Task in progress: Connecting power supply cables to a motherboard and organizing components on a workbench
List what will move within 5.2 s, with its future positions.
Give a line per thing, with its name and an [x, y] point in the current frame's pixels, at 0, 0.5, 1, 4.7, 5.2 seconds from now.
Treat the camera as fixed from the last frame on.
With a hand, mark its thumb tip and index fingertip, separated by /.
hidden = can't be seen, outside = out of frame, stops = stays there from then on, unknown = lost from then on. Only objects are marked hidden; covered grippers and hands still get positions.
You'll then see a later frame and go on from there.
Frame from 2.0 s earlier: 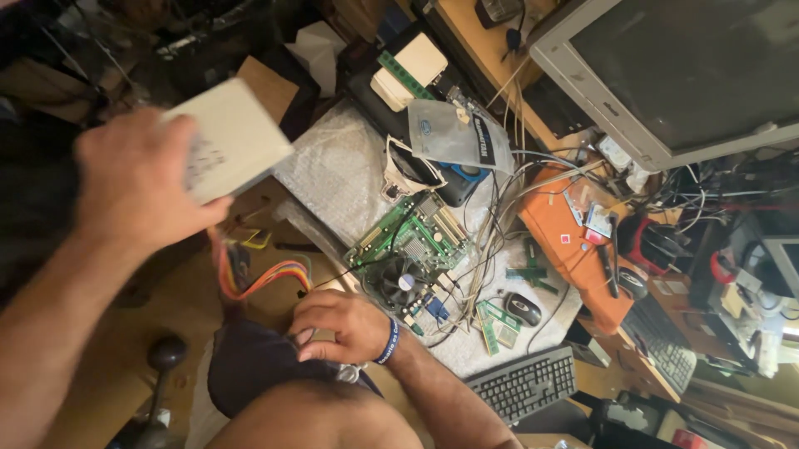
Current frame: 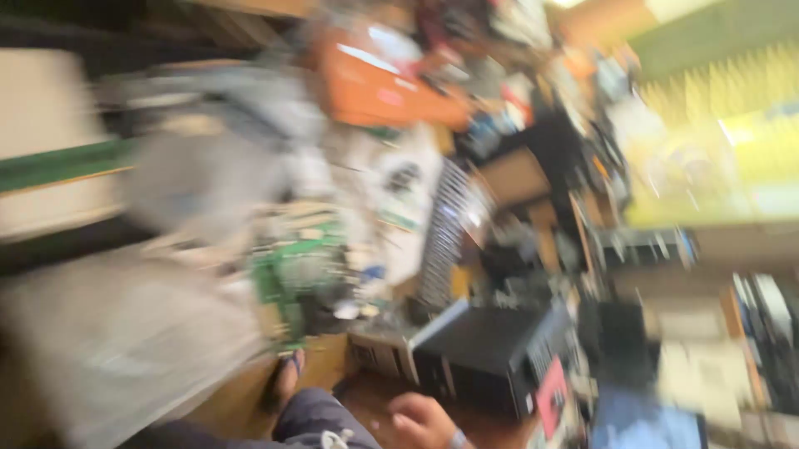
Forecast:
grey power supply with red sticker and coloured cables: hidden hidden hidden [589, 279] [678, 266]
black keyboard: [442, 237] [442, 237] [472, 249] hidden hidden
right hand: [394, 418]/[391, 412] [464, 386]/[458, 375] [496, 303]/[485, 294] [585, 284]/[593, 285] [667, 283]/[693, 273]

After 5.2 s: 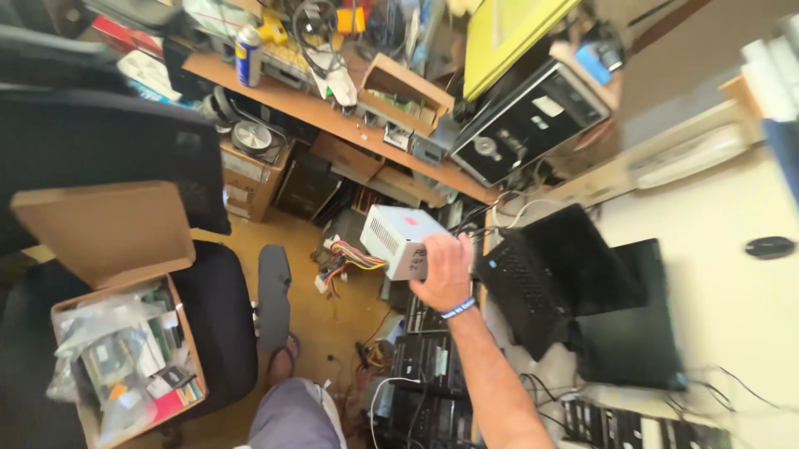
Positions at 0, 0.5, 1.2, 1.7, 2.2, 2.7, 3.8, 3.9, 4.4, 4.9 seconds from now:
grey power supply with red sticker and coloured cables: [403, 241] outside hidden hidden hidden hidden hidden hidden hidden hidden
right hand: [418, 278]/[426, 239] outside unknown

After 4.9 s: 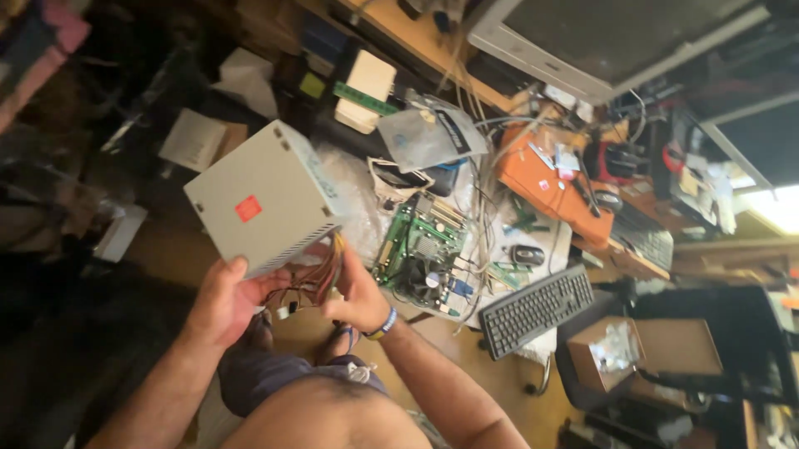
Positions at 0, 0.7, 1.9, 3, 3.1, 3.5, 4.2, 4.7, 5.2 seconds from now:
grey power supply with red sticker and coloured cables: [265, 202] [299, 201] [324, 194] stops
left hand: [241, 264]/[263, 246] [303, 243]/[306, 234] [319, 328]/[317, 309] [303, 287]/[299, 283] [302, 283]/[300, 281] [323, 300]/[318, 289] [307, 273]/[304, 270] [294, 268]/[290, 255] [324, 297]/[325, 282]
right hand: [317, 307]/[335, 228] [331, 297]/[345, 268] [344, 289]/[339, 291] [339, 310]/[338, 300] [345, 309]/[343, 300] [338, 303]/[331, 293] [343, 304]/[337, 297] [342, 319]/[349, 304] [347, 320]/[354, 304]

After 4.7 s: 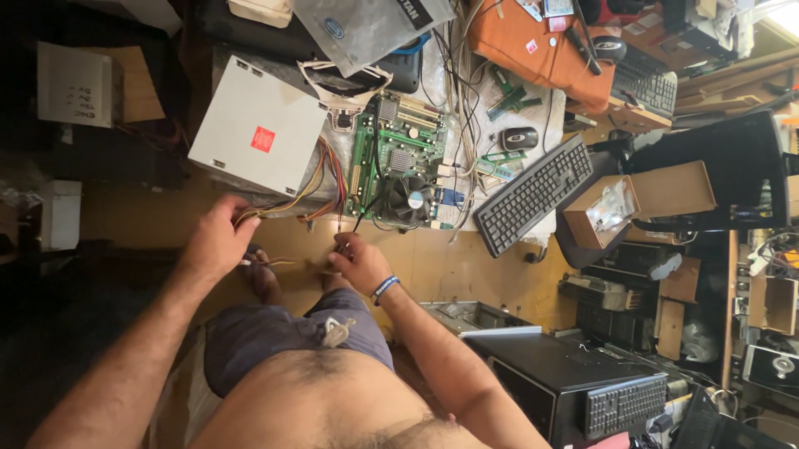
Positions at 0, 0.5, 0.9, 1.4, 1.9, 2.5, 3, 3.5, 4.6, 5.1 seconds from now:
left hand: [258, 219]/[248, 204] [302, 241]/[298, 225] [316, 230]/[309, 223] [335, 207]/[334, 219] [335, 228]/[324, 197] [357, 222]/[332, 224] [331, 228]/[327, 214] [346, 208]/[346, 188] [348, 207]/[353, 186] [350, 202]/[355, 189]
right hand: [329, 257]/[333, 239] [335, 256]/[338, 238] [332, 258]/[333, 238] [350, 287]/[360, 242] [380, 243]/[364, 239] [360, 219]/[376, 184] [359, 198]/[370, 168] [355, 194]/[369, 163] [357, 196]/[361, 160] [356, 192]/[360, 160]

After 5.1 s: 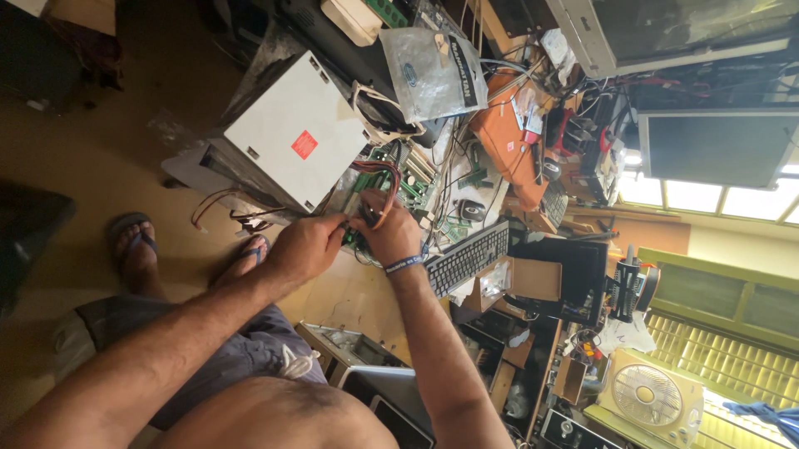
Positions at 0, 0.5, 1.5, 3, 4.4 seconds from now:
left hand: [343, 231]/[349, 219] [358, 210]/[348, 208] [357, 197]/[343, 215] [211, 221]/[201, 201] [202, 252]/[189, 221]
right hand: [348, 222]/[362, 193] [346, 220]/[355, 195] [355, 218]/[355, 202] [349, 300]/[361, 278] [359, 318]/[359, 306]

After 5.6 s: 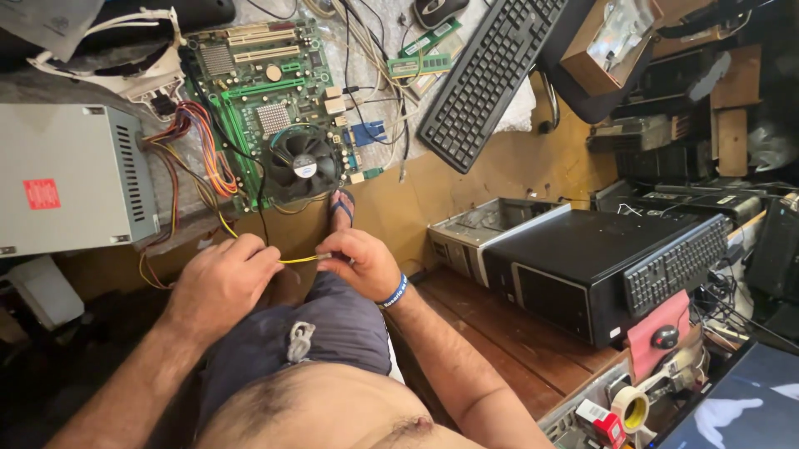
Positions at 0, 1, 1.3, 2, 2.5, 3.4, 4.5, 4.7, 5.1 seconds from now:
grey power supply with red sticker and coloured cables: [69, 178] [69, 178] [69, 178] [55, 192] [81, 196] outside [84, 339] [62, 293] [68, 270]
left hand: [276, 263]/[266, 266] [259, 240]/[259, 223] [141, 235]/outside [150, 219]/outside [145, 150]/outside [59, 364]/outside outside outside outside
right hand: [317, 264]/[319, 247] [335, 260]/[332, 251] [333, 266]/[325, 259] [342, 261]/[342, 244] [325, 283]/[323, 266] [177, 314]/[127, 320] [204, 380]/[182, 299] [283, 329]/[271, 293] [296, 289]/[311, 267]

